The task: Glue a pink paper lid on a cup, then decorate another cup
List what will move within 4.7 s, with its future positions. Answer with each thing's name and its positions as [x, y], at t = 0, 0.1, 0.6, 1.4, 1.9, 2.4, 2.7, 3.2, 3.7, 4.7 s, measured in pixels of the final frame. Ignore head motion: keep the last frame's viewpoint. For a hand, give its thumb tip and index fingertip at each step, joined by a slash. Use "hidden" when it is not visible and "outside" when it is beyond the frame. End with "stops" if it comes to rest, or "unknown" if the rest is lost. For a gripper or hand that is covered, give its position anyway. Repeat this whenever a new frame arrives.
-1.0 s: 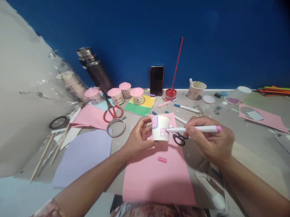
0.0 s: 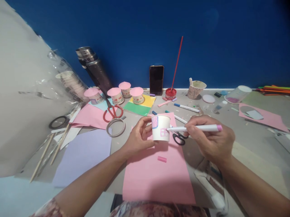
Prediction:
white marker with pink end: [194, 128] [195, 128] [193, 130] [192, 131] [197, 128] [193, 111] [190, 112] [191, 113] [197, 108] [199, 128]
pink marker cap: [162, 159] [162, 159] [162, 159] [162, 159] [162, 159] [162, 159] [162, 159] [162, 159] [162, 159] [153, 142]
left hand: [160, 144]/[154, 121] [160, 144]/[154, 121] [160, 145]/[154, 121] [159, 144]/[153, 120] [159, 144]/[153, 120] [157, 140]/[152, 118] [153, 137]/[153, 120] [160, 143]/[156, 123] [142, 126]/[141, 126] [156, 142]/[154, 142]
right hand: [187, 125]/[185, 131] [187, 125]/[185, 131] [186, 126]/[185, 133] [185, 128]/[183, 134] [189, 124]/[188, 130] [188, 112]/[185, 110] [185, 113]/[183, 109] [189, 109]/[185, 113] [194, 106]/[193, 112] [201, 121]/[193, 126]

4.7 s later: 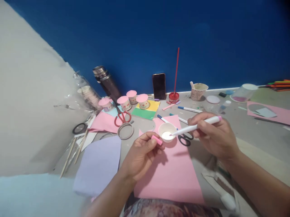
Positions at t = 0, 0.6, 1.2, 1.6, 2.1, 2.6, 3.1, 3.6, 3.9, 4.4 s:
white paper cup with drawings: [167, 133] [167, 133] [167, 133] [167, 133] [167, 133] [167, 133] [167, 133] [170, 129] [163, 124] [156, 121]
white marker with pink end: hidden hidden hidden hidden [156, 119] [195, 103] [190, 111] [194, 113] stops
pink marker cap: [157, 140] [165, 143] [165, 145] [168, 133] [168, 130] [178, 104] [179, 108] [180, 111] stops
lavender paper sheet: [98, 165] [98, 165] [98, 165] [96, 166] [103, 160] [101, 156] [103, 153] stops
left hand: [159, 140]/[158, 141] [169, 145]/[167, 141] [168, 145]/[172, 142] [125, 153]/[122, 142] [120, 153]/[111, 142] [117, 142]/[112, 136] [130, 135]/[128, 130] [163, 133]/[167, 137] [152, 118]/[150, 120] [149, 116]/[149, 117]
right hand: [196, 120]/[191, 125] [194, 125]/[189, 130] [179, 134]/[178, 139] [187, 121]/[186, 127] [185, 117]/[186, 123] [202, 101]/[193, 104] [195, 115]/[189, 111] [194, 116]/[190, 113] [193, 116]/[189, 115] [191, 118]/[188, 119]

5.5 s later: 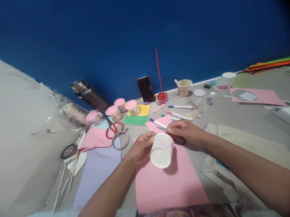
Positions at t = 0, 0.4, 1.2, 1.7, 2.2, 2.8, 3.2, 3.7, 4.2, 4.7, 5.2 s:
white paper cup with drawings: [162, 150] [157, 131] [155, 128] [160, 134] [157, 139] [157, 139] [160, 137] [153, 126] [153, 133] stops
white marker with green end: [174, 119] [174, 119] [174, 119] [174, 119] [166, 126] [205, 94] [183, 112] [182, 114] [172, 137] [172, 139] [175, 135]
green marker cap: [164, 116] [164, 116] [164, 116] [158, 121] [151, 130] [137, 144] [162, 160] stops
left hand: [157, 138]/[156, 142] [151, 130]/[153, 130] [152, 136]/[145, 121] [153, 139]/[159, 129] [149, 138]/[145, 123] [142, 147]/[144, 150] [161, 153]/[156, 133] [153, 135]/[148, 118] [152, 142]/[151, 123] [154, 144]/[152, 124] [152, 143]/[151, 123]
right hand: [165, 132]/[171, 139] [167, 128]/[168, 133] [162, 131]/[165, 138] [178, 120]/[179, 121] [171, 124]/[169, 127] [197, 92]/[197, 99] [180, 106]/[180, 111] [177, 113]/[180, 118] [169, 138]/[167, 140] [168, 139]/[166, 141] [171, 136]/[170, 138]

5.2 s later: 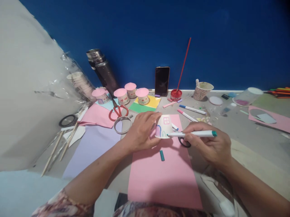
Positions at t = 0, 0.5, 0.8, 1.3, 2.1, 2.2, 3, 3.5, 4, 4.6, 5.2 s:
white paper cup with drawings: [164, 127] [165, 126] [166, 127] [167, 126] [167, 125] [168, 126] [169, 126] [170, 127] [168, 127] [173, 129] [165, 124]
white marker with green end: [192, 134] [194, 132] [196, 130] [200, 130] [207, 129] [208, 131] [215, 130] [215, 125] [211, 115] [187, 121] [208, 133]
left hand: [158, 135]/[164, 116] [158, 135]/[164, 116] [160, 136]/[164, 116] [159, 136]/[162, 114] [162, 137]/[162, 114] [163, 138]/[161, 114] [168, 141]/[163, 115] [171, 143]/[164, 115] [169, 148]/[164, 117] [167, 149]/[166, 111] [162, 138]/[160, 113]
right hand: [185, 134]/[184, 135] [188, 132]/[186, 134] [190, 131]/[188, 133] [193, 128]/[191, 133] [199, 126]/[198, 132] [199, 127]/[198, 133] [204, 124]/[204, 132] [206, 119]/[205, 127] [197, 122]/[196, 109] [174, 141]/[177, 115] [196, 133]/[194, 133]

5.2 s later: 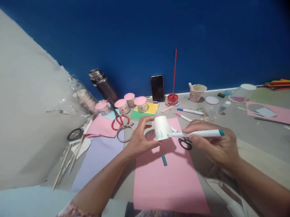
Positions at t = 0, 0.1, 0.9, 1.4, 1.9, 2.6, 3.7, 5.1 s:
white paper cup with drawings: [163, 128] [163, 128] [164, 131] [165, 129] [166, 129] [165, 129] [167, 133] [167, 131]
white marker with green end: [196, 134] [194, 134] [194, 131] [197, 132] [200, 128] [206, 120] [194, 123] [201, 134]
left hand: [161, 142]/[157, 119] [162, 143]/[157, 120] [163, 144]/[158, 120] [164, 144]/[158, 120] [165, 144]/[157, 119] [165, 144]/[157, 119] [166, 150]/[162, 122] [165, 147]/[160, 121]
right hand: [188, 135]/[185, 135] [186, 135]/[184, 135] [188, 132]/[185, 134] [189, 131]/[188, 135] [193, 127]/[191, 132] [198, 120]/[192, 120] [182, 134]/[181, 117] [190, 132]/[189, 140]

